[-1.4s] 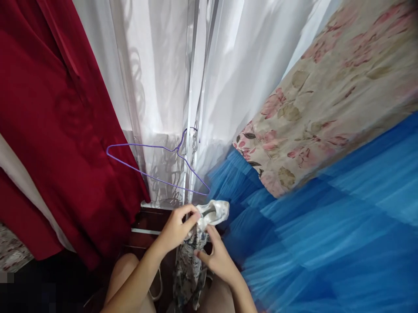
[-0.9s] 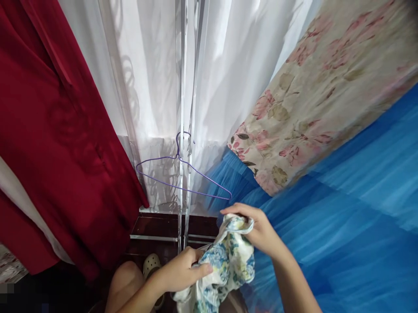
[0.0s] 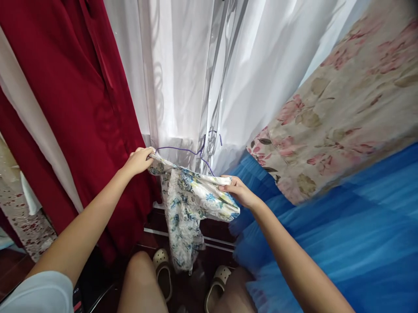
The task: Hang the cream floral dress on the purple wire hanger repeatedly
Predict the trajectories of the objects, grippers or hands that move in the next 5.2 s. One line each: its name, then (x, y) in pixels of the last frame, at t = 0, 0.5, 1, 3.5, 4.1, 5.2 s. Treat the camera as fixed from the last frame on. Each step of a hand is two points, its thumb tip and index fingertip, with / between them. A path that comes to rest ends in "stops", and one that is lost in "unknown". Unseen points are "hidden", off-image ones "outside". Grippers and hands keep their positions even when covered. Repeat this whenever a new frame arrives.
cream dress with blue flowers: (186, 204) (191, 198) (205, 217) (191, 224) (218, 212) (208, 206)
left hand: (152, 162)/(155, 159) (160, 155)/(165, 149) (179, 161)/(180, 162) (180, 241)/(176, 232) (203, 247)/(210, 240) (172, 162)/(174, 163)
right hand: (220, 189)/(225, 189) (222, 185)/(225, 184) (242, 185)/(235, 191) (206, 230)/(207, 241) (206, 229)/(204, 238) (214, 201)/(209, 207)

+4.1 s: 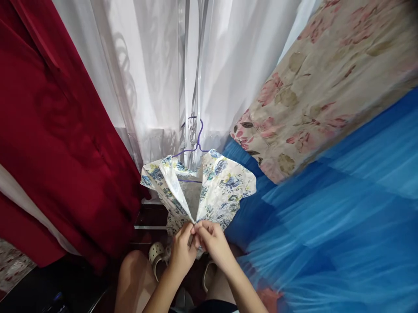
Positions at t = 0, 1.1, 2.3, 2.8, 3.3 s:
cream dress with blue flowers: (206, 202) (194, 199) (208, 267) (206, 263) (181, 212)
left hand: (194, 238)/(200, 231) (150, 156)/(153, 156) (208, 240)/(213, 246) (170, 260)/(163, 254) (144, 178)/(146, 177)
right hand: (195, 222)/(193, 231) (200, 193)/(196, 200) (213, 238)/(211, 247) (231, 238)/(236, 232) (209, 186)/(205, 171)

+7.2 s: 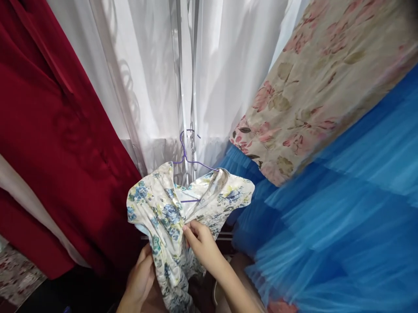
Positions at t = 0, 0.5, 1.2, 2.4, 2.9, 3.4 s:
cream dress with blue flowers: (176, 226) (198, 211) (190, 211) (191, 225) (221, 265) (242, 249)
left hand: (158, 245)/(159, 241) (190, 239)/(191, 239) (199, 251)/(202, 254) (158, 200)/(157, 208) (225, 233)/(224, 244) (216, 260)/(211, 262)
right hand: (184, 226)/(188, 239) (189, 235)/(193, 242) (189, 179)/(193, 188) (208, 217)/(211, 224) (214, 260)/(212, 255) (247, 202)/(253, 207)

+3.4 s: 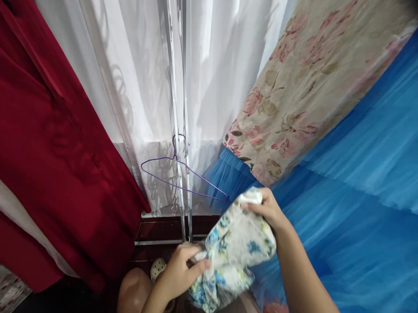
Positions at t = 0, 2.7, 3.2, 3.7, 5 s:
cream dress with blue flowers: (232, 252) (180, 211) (173, 226) (184, 222) (185, 219)
purple wire hanger: (178, 172) (218, 171) (186, 172) stops
right hand: (236, 205)/(242, 210) (241, 206)/(242, 181) (228, 202)/(223, 172) (185, 248)/(187, 264) (190, 190)/(193, 199)

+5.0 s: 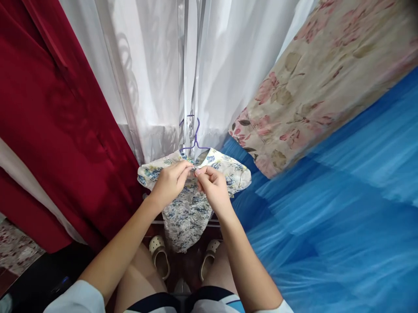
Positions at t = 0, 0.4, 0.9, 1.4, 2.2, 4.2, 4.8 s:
cream dress with blue flowers: (189, 198) (192, 190) (209, 213) (210, 245) (184, 208) hidden hidden
left hand: (190, 171)/(195, 170) (144, 150)/(148, 150) (174, 197)/(176, 199) (217, 216)/(223, 219) (139, 175)/(144, 171) unknown
right hand: (196, 172)/(198, 181) (192, 187)/(196, 195) (223, 210)/(225, 222) unknown

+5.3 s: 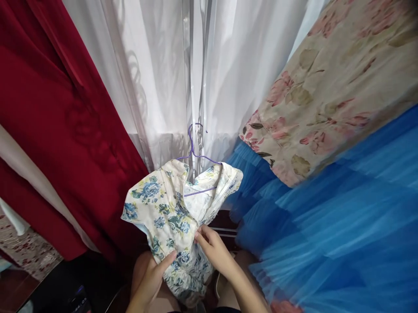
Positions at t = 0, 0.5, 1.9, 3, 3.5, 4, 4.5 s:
cream dress with blue flowers: (178, 222) (183, 215) (182, 198) (234, 233) (208, 221) (197, 204) (222, 217)
left hand: (172, 252)/(170, 234) (168, 238)/(160, 232) (128, 165)/(131, 169) (212, 240)/(212, 240) (170, 222)/(173, 215) (146, 158)/(152, 159) (172, 200)/(170, 200)
right hand: (195, 233)/(197, 241) (195, 239)/(199, 255) (191, 196)/(195, 204) (245, 186)/(245, 188) (218, 169)/(213, 166) (214, 170)/(211, 169) (214, 170)/(210, 166)

